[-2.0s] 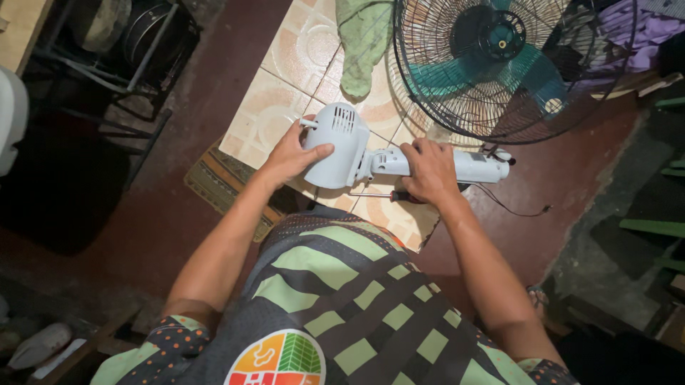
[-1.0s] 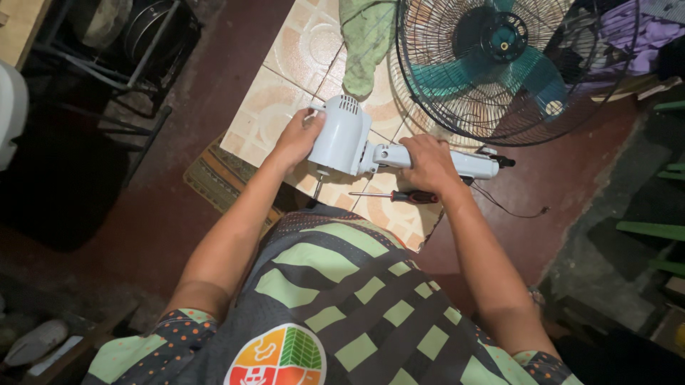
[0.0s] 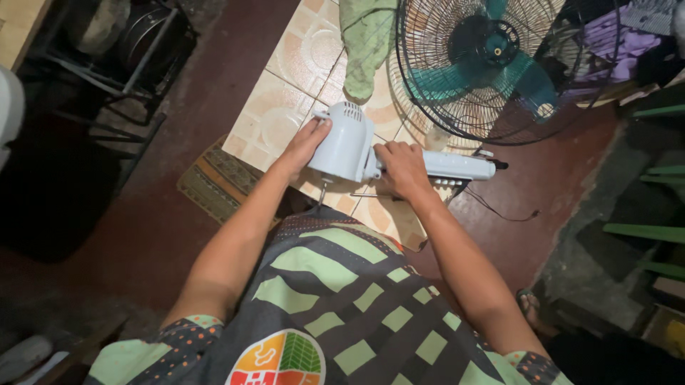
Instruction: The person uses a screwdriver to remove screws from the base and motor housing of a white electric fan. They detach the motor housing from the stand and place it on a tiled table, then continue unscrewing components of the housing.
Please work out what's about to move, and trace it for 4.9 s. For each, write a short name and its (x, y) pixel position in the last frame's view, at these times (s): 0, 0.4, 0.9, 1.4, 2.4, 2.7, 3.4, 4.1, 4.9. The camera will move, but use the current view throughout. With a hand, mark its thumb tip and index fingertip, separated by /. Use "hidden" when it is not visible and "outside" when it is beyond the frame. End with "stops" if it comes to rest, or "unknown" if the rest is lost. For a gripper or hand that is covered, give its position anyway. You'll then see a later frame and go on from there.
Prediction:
white fan motor housing with stand: (351, 149) (360, 162) (417, 173) (426, 176) (333, 146) (333, 141) (337, 140) (325, 142) (325, 142)
red and black screwdriver: (385, 196) (385, 196) (385, 196) (385, 196) (385, 196) (385, 196) (313, 144) (214, 73) (185, 45)
left hand: (328, 122)/(334, 121) (348, 134)/(344, 104) (403, 203)/(433, 164) (421, 218)/(455, 179) (313, 104)/(325, 99) (313, 101)/(328, 97) (316, 104)/(326, 108) (240, 98)/(242, 88) (192, 27)/(213, 49)
right hand: (385, 174)/(375, 149) (390, 180)/(386, 150) (391, 168)/(410, 142) (405, 170)/(392, 140) (371, 169)/(366, 145) (386, 192)/(383, 176) (367, 202)/(358, 191) (297, 69)/(297, 72) (269, 85)/(269, 86)

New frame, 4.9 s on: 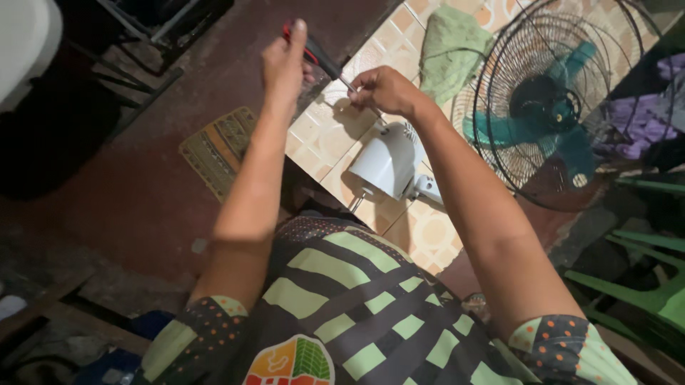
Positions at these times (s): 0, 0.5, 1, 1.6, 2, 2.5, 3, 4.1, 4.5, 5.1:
red and black screwdriver: (331, 67) (326, 74) (325, 78) (330, 85) (334, 91) (336, 89) (335, 92) (331, 100) (333, 100) (332, 106)
left hand: (299, 24)/(308, 49) (297, 32)/(306, 58) (295, 41)/(307, 65) (298, 50)/(309, 73) (306, 56)/(310, 75) (305, 59)/(308, 55) (310, 61)/(307, 61) (307, 66)/(296, 79) (307, 72)/(303, 77) (306, 76)/(301, 89)
right hand: (351, 98)/(349, 97) (345, 106)/(346, 107) (347, 105)/(346, 106) (354, 113)/(352, 111) (364, 120)/(362, 118) (363, 117)/(361, 118) (359, 123)/(362, 119) (357, 122)/(355, 116) stops

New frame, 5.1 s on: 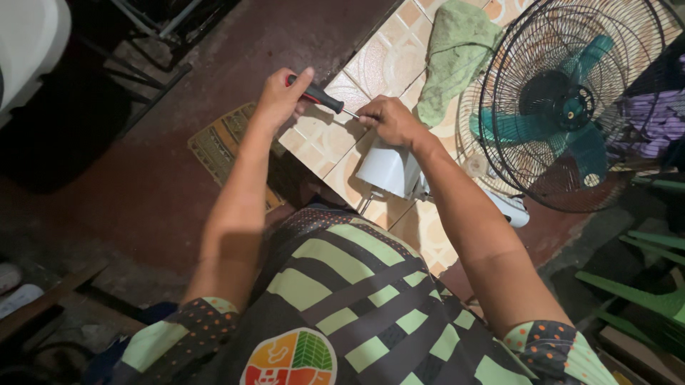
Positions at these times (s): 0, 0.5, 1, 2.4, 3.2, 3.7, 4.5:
left hand: (309, 73)/(304, 85) (310, 70)/(304, 81) (312, 73)/(304, 77) (306, 73)/(303, 65) (310, 71)/(302, 75) stops
right hand: (360, 122)/(358, 117) (360, 122)/(357, 116) (358, 124)/(354, 116) (363, 117)/(354, 113) (357, 124)/(355, 117) (360, 119)/(354, 117) (373, 90)/(367, 95)

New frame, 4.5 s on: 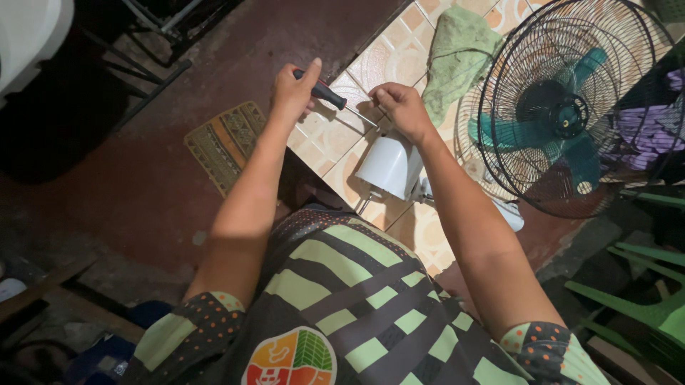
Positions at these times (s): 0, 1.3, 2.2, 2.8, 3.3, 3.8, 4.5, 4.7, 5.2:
red and black screwdriver: (336, 101) (324, 98) (324, 104) (311, 101) (319, 124) (345, 143) (331, 147) stops
left hand: (319, 61)/(307, 78) (295, 58)/(293, 77) (296, 66)/(293, 83) (272, 70)/(276, 83) (289, 98)/(285, 107) (330, 156)/(322, 133) (376, 127)/(378, 117) (378, 134)/(377, 127) (385, 130)/(385, 132)
right hand: (376, 91)/(369, 95) (380, 134)/(381, 121) (379, 136)/(382, 129) (382, 139)/(382, 128) (400, 127)/(391, 124) (402, 140)/(412, 122) (395, 144)/(401, 129) (396, 145)/(401, 130) (390, 145)/(400, 129)

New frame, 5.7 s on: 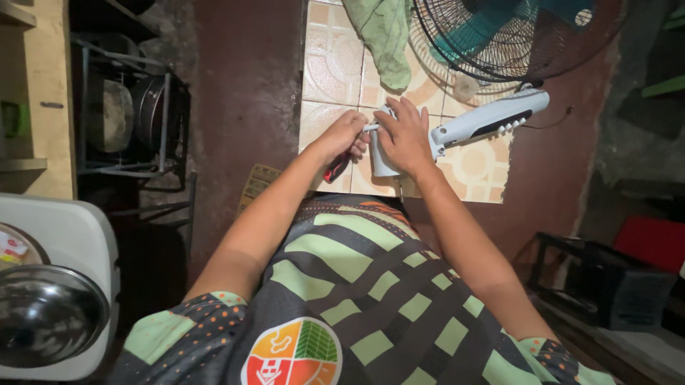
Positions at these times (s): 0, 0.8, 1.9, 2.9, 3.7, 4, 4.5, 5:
red and black screwdriver: (339, 165) (351, 146) (305, 141) (313, 136) (317, 137) stops
left hand: (364, 118)/(368, 123) (351, 166)/(339, 143) (297, 156)/(300, 139) (308, 150)/(318, 135) (309, 149)/(311, 138) (309, 133)/(308, 148) (304, 135)/(308, 138) (303, 147)/(306, 133)
right hand: (380, 133)/(377, 115) (379, 133)/(374, 119) (369, 137)/(368, 128) (368, 136)/(367, 129) (368, 137)/(366, 127) stops

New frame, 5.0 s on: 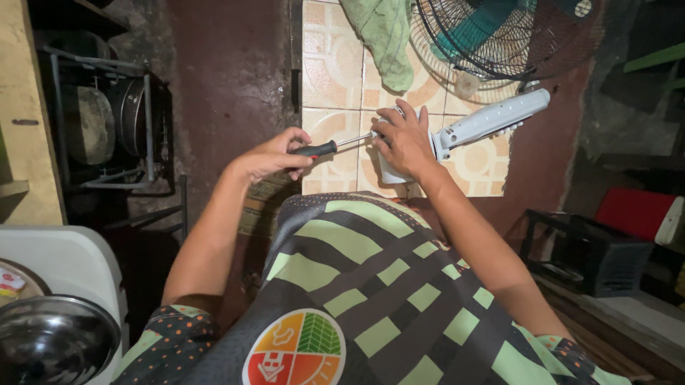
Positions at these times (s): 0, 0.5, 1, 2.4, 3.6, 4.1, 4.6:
white fan motor housing with stand: (407, 154) (407, 153) (408, 152) (407, 155) (389, 137) stops
red and black screwdriver: (327, 148) (327, 146) (326, 144) (326, 146) (303, 122) stops
left hand: (311, 161)/(312, 144) (303, 142)/(310, 154) (303, 150)/(304, 142) (297, 137)/(301, 156) (273, 122)/(271, 122) (276, 126)/(267, 114) (272, 119)/(263, 136)
right hand: (377, 145)/(374, 130) (379, 144)/(373, 131) (378, 140)/(372, 132) (379, 142)/(374, 135) (362, 122)/(354, 113) (356, 122)/(354, 111) (352, 122)/(350, 110)

